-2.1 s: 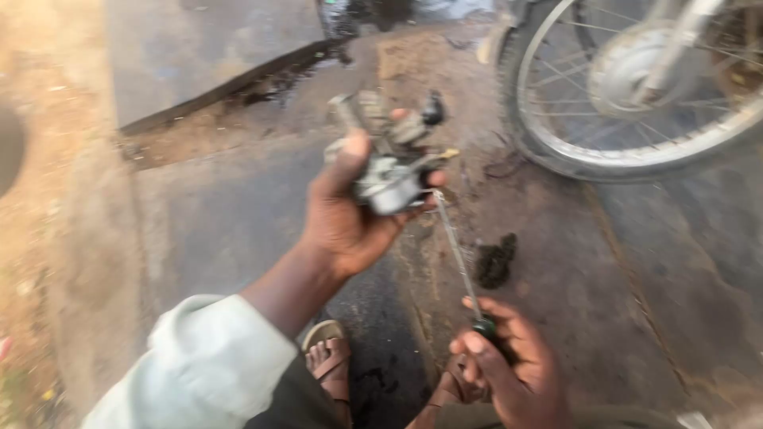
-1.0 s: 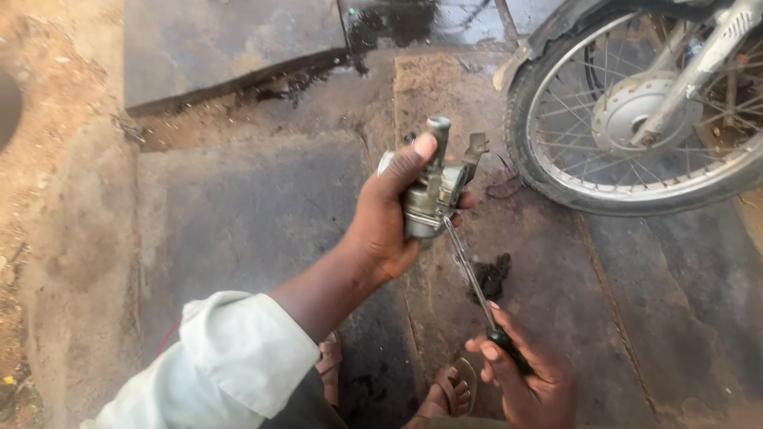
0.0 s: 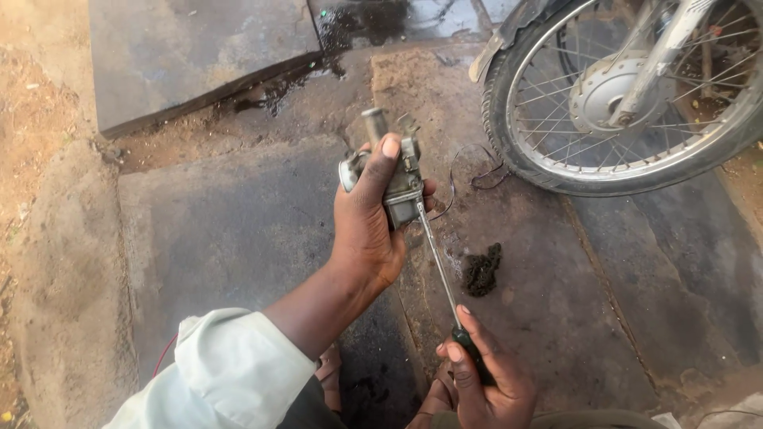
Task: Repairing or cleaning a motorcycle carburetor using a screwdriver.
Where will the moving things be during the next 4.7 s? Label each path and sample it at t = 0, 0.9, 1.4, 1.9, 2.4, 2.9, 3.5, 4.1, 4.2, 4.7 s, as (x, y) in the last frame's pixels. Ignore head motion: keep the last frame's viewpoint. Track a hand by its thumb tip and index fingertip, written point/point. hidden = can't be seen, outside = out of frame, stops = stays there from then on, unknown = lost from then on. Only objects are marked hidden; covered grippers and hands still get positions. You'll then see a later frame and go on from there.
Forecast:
metal carburetor body: (393, 170) (399, 173) (408, 188) (422, 197) (414, 199) (411, 197) (408, 200) (414, 199) (424, 208) (433, 218)
green-handled screwdriver: (453, 304) (433, 299) (422, 291) (441, 265) (432, 278) (436, 277) (431, 293) (455, 303) (466, 294) (460, 292)
silver carburetor float bowl: (404, 209) (403, 213) (410, 225) (427, 236) (418, 234) (412, 231) (410, 234) (417, 232) (424, 240) (435, 249)
left hand: (389, 145)/(404, 149) (375, 145)/(410, 155) (407, 173)/(377, 144) (397, 196)/(380, 148) (391, 190)/(387, 160) (386, 182)/(385, 157) (383, 183)/(382, 165) (393, 182)/(389, 169) (409, 191)/(384, 180) (417, 201)/(400, 192)
right hand: (455, 346)/(463, 312) (466, 323)/(433, 315) (416, 282)/(403, 274) (430, 264)/(430, 257) (420, 275)/(427, 265) (423, 276)/(423, 270) (416, 277)/(437, 280) (439, 254)/(434, 245) (463, 247)/(454, 235) (461, 248)/(459, 246)

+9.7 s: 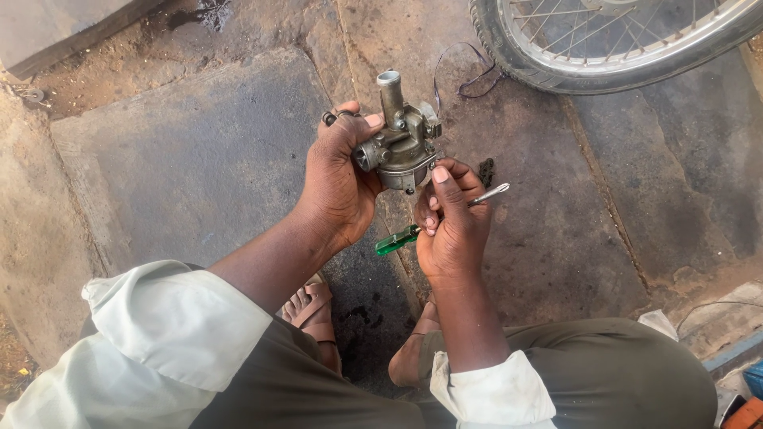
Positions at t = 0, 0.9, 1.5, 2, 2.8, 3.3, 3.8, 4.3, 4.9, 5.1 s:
metal carburetor body: (397, 136) (391, 127) (399, 134) (396, 121) (391, 116) (383, 123) (324, 82) (304, 66) (303, 73) (305, 74)
green-handled screwdriver: (440, 219) (441, 216) (443, 217) (413, 237) (405, 250) (377, 245) (387, 177) (411, 218) (400, 224) (394, 227)
silver carburetor float bowl: (404, 175) (400, 169) (404, 177) (400, 168) (382, 167) (373, 175) (333, 132) (324, 119) (322, 129) (323, 130)
left hand: (369, 120)/(360, 102) (360, 116)/(348, 95) (370, 125)/(357, 94) (356, 97)/(353, 65) (330, 85)/(420, 111) (338, 87)/(391, 106) (239, 41)/(354, 46) (233, 49)/(314, 46) (245, 41)/(324, 44) (254, 42)/(336, 48)
right hand: (441, 174)/(439, 171) (438, 175)/(442, 171) (433, 177)/(438, 171) (414, 183)/(417, 190) (389, 260)/(391, 262) (365, 255)/(382, 252) (381, 187)/(379, 161) (423, 257)/(430, 227) (432, 259)/(405, 230) (425, 261)/(390, 234)

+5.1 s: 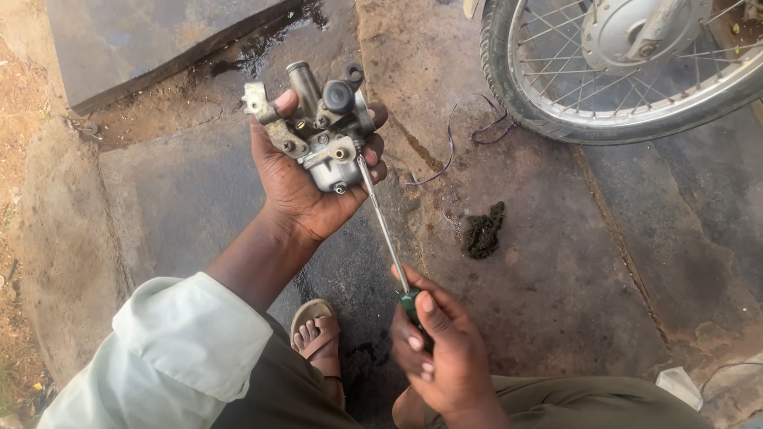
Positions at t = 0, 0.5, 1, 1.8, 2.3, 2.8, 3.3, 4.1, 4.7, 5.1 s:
metal carburetor body: (322, 124) (325, 126) (368, 161) (392, 187) (402, 199) (405, 199) (387, 180) (389, 175) (402, 200) (402, 197)
green-handled screwdriver: (398, 265) (404, 256) (400, 274) (400, 288) (402, 295) (401, 292) (401, 295) (404, 307) stops
silver carburetor float bowl: (335, 173) (338, 175) (365, 206) (378, 225) (387, 236) (387, 235) (384, 224) (381, 218) (387, 238) (388, 237)
left hand: (280, 98)/(351, 103) (268, 103)/(340, 101) (330, 128)/(380, 126) (357, 154)/(398, 151) (374, 172)/(408, 165) (373, 167)/(411, 164) (360, 152)/(407, 162) (349, 147)/(398, 151) (367, 168)/(417, 168) (369, 169)/(415, 168)
right hand: (427, 300)/(394, 271) (406, 296)/(417, 262) (384, 291)/(382, 270) (386, 275)/(383, 267) (387, 274)/(398, 277) (392, 277)/(389, 270) (390, 275)/(399, 283) (404, 275)/(384, 274) (392, 283)/(395, 274) (397, 285)/(387, 274)

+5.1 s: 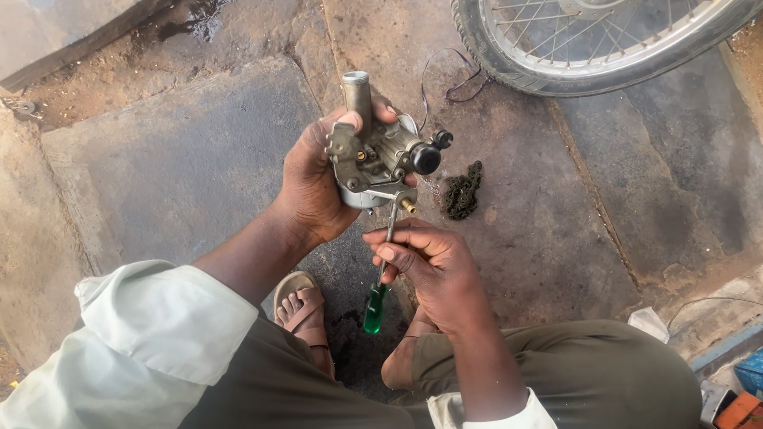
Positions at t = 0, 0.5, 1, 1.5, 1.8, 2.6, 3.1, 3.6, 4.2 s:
green-handled screwdriver: (383, 267) (398, 281) (397, 276) (385, 274) (390, 274) (389, 261) (398, 270) (400, 280) (413, 241)
silver carburetor float bowl: (365, 197) (361, 200) (363, 196) (368, 204) (369, 206) (370, 202) (374, 196) (378, 194) (377, 187)
left hand: (339, 121)/(390, 120) (340, 125)/(393, 112) (338, 121)/(391, 108) (358, 132)/(404, 120) (356, 135)/(405, 122) (351, 131)/(397, 116) (358, 123)/(402, 117) (379, 117)/(386, 128) (357, 126)/(367, 133)
right hand: (380, 247)/(369, 238) (375, 252)/(391, 253) (375, 256)/(386, 241) (382, 247)/(376, 248) (384, 254)/(384, 241) (389, 244)/(384, 231) (392, 242)/(380, 231) (382, 246)/(398, 238) (407, 182)/(404, 184)

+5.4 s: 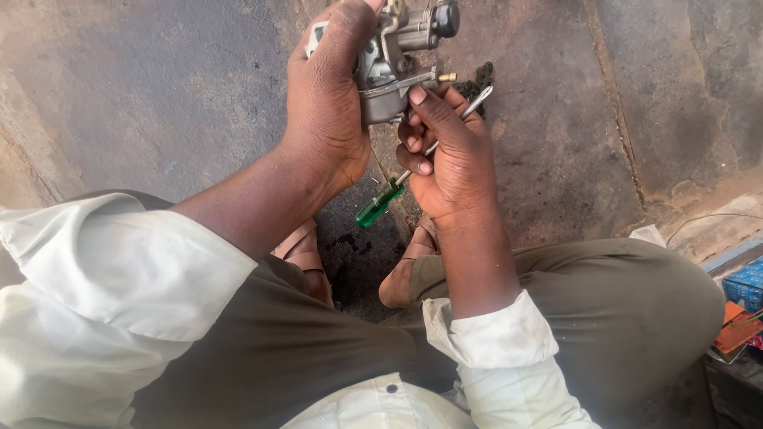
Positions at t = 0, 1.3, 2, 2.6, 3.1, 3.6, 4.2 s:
metal carburetor body: (381, 45) (426, 41) (389, 9) (326, 14) (290, 16) (316, 25) (324, 6)
green-handled screwdriver: (422, 158) (431, 160) (424, 162) (377, 194) (400, 210) (387, 204) (385, 177)
silver carburetor float bowl: (389, 101) (413, 101) (401, 87) (333, 151) (364, 184) (353, 196) (354, 185)
left hand: (359, 14)/(372, 15) (424, 27)/outside outside unknown
right hand: (423, 90)/(427, 100) (443, 92)/(431, 76) (419, 111)/(417, 73) (341, 154)/(348, 133) (370, 179)/(371, 170) (360, 190)/(359, 185) (360, 170)/(365, 173)

